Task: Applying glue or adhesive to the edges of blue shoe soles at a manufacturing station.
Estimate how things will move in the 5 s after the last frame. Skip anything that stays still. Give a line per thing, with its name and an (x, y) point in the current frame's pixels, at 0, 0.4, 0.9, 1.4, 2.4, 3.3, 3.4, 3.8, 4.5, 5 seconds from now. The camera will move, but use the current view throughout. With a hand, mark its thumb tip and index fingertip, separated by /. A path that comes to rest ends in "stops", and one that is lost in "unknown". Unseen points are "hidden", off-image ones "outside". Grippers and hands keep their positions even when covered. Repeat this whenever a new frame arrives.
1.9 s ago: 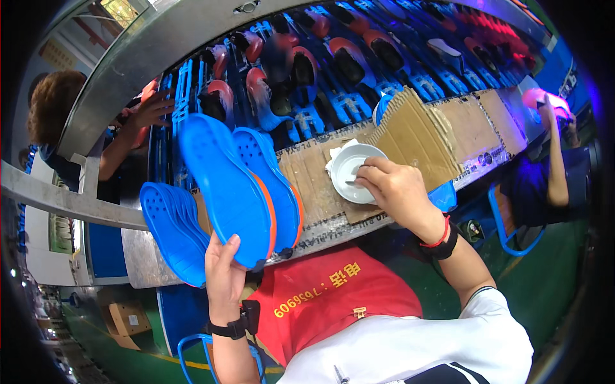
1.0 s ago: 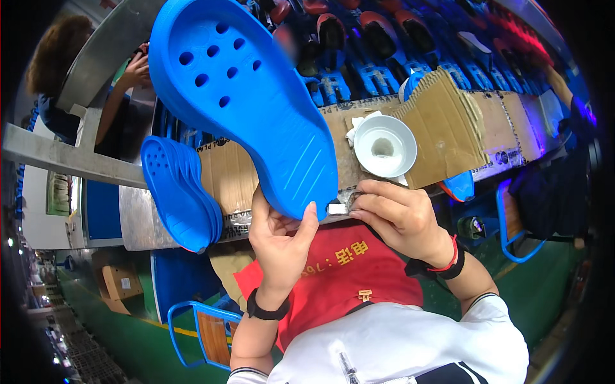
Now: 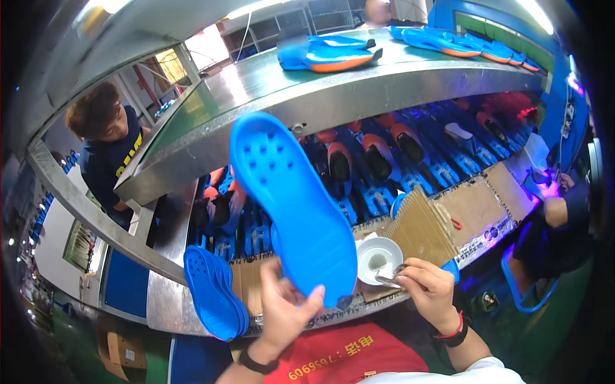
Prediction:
small glue applicator with white pad: (388, 279) (385, 280) (377, 261) (369, 266) (343, 306) (396, 271) (400, 273) (387, 275) (377, 282) (347, 304)
blue shoe sole with orange edge: (298, 211) (287, 65) (287, 65) (287, 65) (287, 65) (287, 65) (287, 65) (287, 65) hidden hidden
blue shoe sole with orange edge: (209, 293) (209, 293) (210, 289) (200, 287) (276, 245) (271, 172) (263, 117) (242, 84) stops
blue shoe sole with orange edge: (299, 265) (299, 265) (299, 265) (299, 265) (299, 265) (299, 265) (299, 265) (299, 265) (299, 265) (270, 251)
left hand: (322, 282)/(285, 251) (234, 114)/(238, 110) (208, 311)/(206, 313) (186, 309)/(190, 306) (318, 310)/(290, 292) (307, 243)/(268, 214) (280, 162)/(258, 144) (282, 232)/(264, 210) (281, 283)/(273, 282) (311, 304)/(283, 281)
right hand: (400, 280)/(404, 274) (398, 281)/(401, 274) (385, 263)/(387, 260) (376, 266)/(379, 264) (358, 309)/(359, 301) (410, 276)/(413, 271) (413, 278)/(416, 272) (399, 276)/(402, 271) (389, 286)/(392, 280) (361, 308)/(364, 301)

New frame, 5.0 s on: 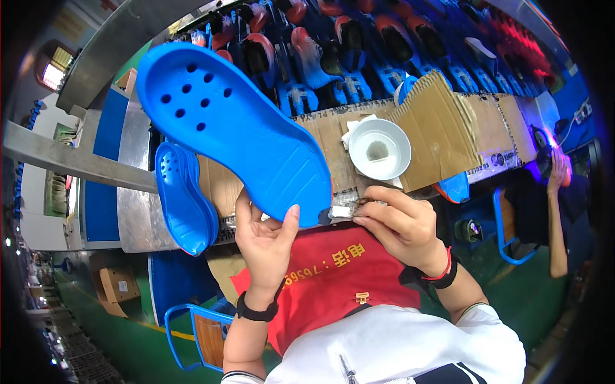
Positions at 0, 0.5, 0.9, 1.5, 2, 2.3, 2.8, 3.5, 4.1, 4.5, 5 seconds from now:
small glue applicator with white pad: (346, 210) (336, 223) (342, 206) (408, 182) (393, 182) (374, 187) (339, 220) (326, 223) (341, 204) (393, 184) (387, 157)
blue shoe sole with orange edge: (240, 134) (257, 127) (260, 115) outside hidden hidden hidden hidden hidden hidden hidden
blue shoe sole with orange edge: (184, 200) (184, 200) (184, 200) (184, 200) (184, 200) (185, 198) (223, 179) (227, 153) (239, 140) outside outside
left hand: (296, 209)/(258, 177) (305, 216)/(265, 185) (306, 212)/(266, 181) outside (163, 189)/(138, 177) (172, 226)/(171, 223) (263, 232)/(237, 204) (297, 234)/(267, 214) (302, 224)/(281, 211) (195, 7)/outside (265, 190)/(243, 169)
right hand: (364, 218)/(369, 209) (354, 230)/(357, 218) (358, 214)/(362, 204) (422, 190)/(427, 184) (410, 188)/(415, 181) (392, 194)/(395, 186) (358, 224)/(362, 216) (344, 229)/(346, 217) (360, 213)/(363, 203) (409, 192)/(415, 187) (398, 162)/(402, 157)

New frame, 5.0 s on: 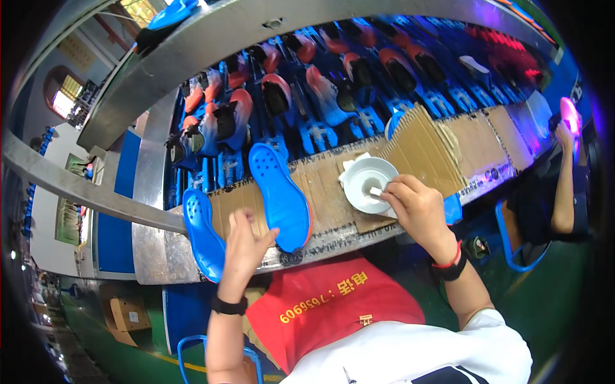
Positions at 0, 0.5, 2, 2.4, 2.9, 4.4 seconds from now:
small glue applicator with white pad: (379, 193) (366, 196) (334, 241) (359, 217) (372, 219) (328, 242)
blue shoe sole with orange edge: (282, 198) (257, 197) hidden (245, 167) (171, 10) (171, 10)
blue shoe sole with orange edge: (204, 235) (204, 235) (204, 235) (204, 235) (204, 235) (229, 212)
left hand: (272, 230)/(251, 211) (269, 250)/(263, 226) unknown
right hand: (389, 196)/(392, 192) (373, 202)/(374, 198) (349, 248)/(351, 238) (375, 222)/(378, 214) (390, 220)/(394, 213) (344, 250)/(345, 242)

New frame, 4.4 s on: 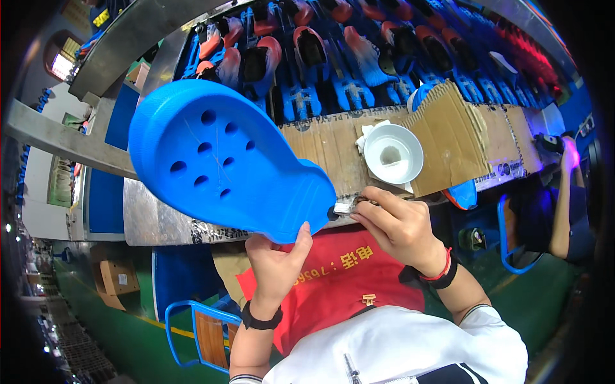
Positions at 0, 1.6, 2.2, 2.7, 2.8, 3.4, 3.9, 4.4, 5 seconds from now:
small glue applicator with white pad: (346, 206) (380, 193) (376, 194) (373, 194) (367, 196) (359, 201) (354, 209) (376, 183) (385, 160)
blue shoe sole with orange edge: (235, 163) (182, 44) outside outside stops
stack of blue and orange soles: hidden (89, 217) (89, 217) (89, 217) (89, 217) (133, 199) (137, 211) (204, 230) (293, 154)
left hand: (305, 225)/(297, 216) (225, 115)/(187, 76) outside (72, 105)/(77, 103) (95, 171)/(98, 166) (124, 241)/(141, 234) (159, 238)/(163, 229) (229, 291)/(225, 276) (293, 224)/(272, 205)
right hand: (361, 218)/(365, 209) (393, 200)/(399, 193) unknown

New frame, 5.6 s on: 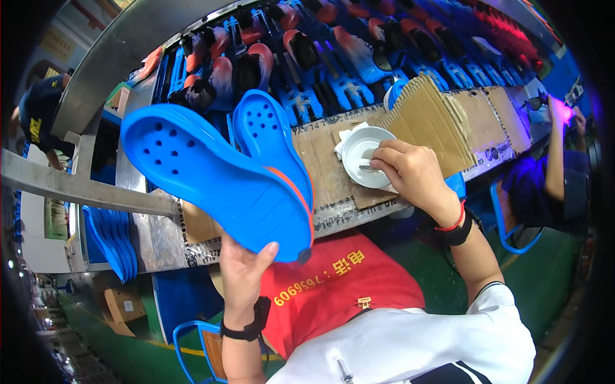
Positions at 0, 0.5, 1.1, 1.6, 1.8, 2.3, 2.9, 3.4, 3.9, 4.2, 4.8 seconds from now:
small glue applicator with white pad: (367, 165) (337, 218) (331, 227) (342, 210) (367, 193) (374, 195) (351, 201) (356, 203) (326, 234) (323, 237) (332, 232)
blue shoe sole with orange edge: (223, 182) (233, 138) (242, 132) (261, 147) (236, 123) outside stops
blue shoe sole with orange edge: (270, 142) (270, 142) (270, 142) (270, 142) (270, 142) (270, 142) (270, 142) (217, 158) (227, 146) (222, 146) (228, 149)
left hand: (271, 243)/(245, 210) (300, 228)/(256, 196) (305, 232)/(261, 204) (305, 227)/(264, 202) (289, 221)/(233, 188) outside (258, 198)/(248, 198) (243, 212)/(220, 197) (288, 237)/(247, 212) (289, 235)/(246, 212) (291, 240)/(248, 217)
right hand: (379, 165)/(379, 161) (358, 220)/(361, 212) (348, 232)/(351, 221) (361, 214)/(363, 206) (386, 194)/(391, 187) (394, 195)/(399, 189) (369, 206)/(372, 199) (372, 208)/(374, 200) (345, 240)/(348, 231) (342, 242)/(345, 233) (350, 235)/(353, 226)

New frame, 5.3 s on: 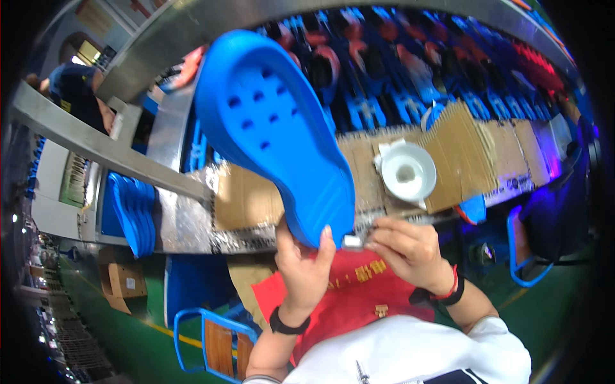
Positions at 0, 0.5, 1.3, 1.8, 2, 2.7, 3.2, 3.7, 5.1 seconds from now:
small glue applicator with white pad: (357, 241) (407, 215) (374, 217) (369, 223) (381, 219) (406, 179) (395, 181) (399, 181) (360, 224)
blue shoe sole with orange edge: (281, 139) outside outside outside outside hidden hidden hidden hidden
stack of blue soles: (133, 214) (133, 214) (139, 216) (136, 209) (146, 222) (207, 210) stops
blue shoe sole with orange edge: hidden hidden hidden hidden hidden (201, 209) (198, 208) (207, 206) (266, 149)
left hand: (326, 232)/(287, 205) (143, 12)/(168, 7) (128, 261)/(140, 259) (135, 235)/(144, 236) (156, 254)/(163, 247) (217, 256)/(221, 245) (188, 240)/(185, 244) (242, 251)/(221, 229) (329, 239)/(306, 226)
right hand: (374, 245)/(377, 236) (419, 224)/(425, 218) (388, 223)/(393, 216) (385, 229)/(390, 222) (395, 226)/(399, 220) (417, 182)/(419, 177) (403, 183)/(405, 181) (410, 182)/(411, 181) (377, 230)/(381, 222)

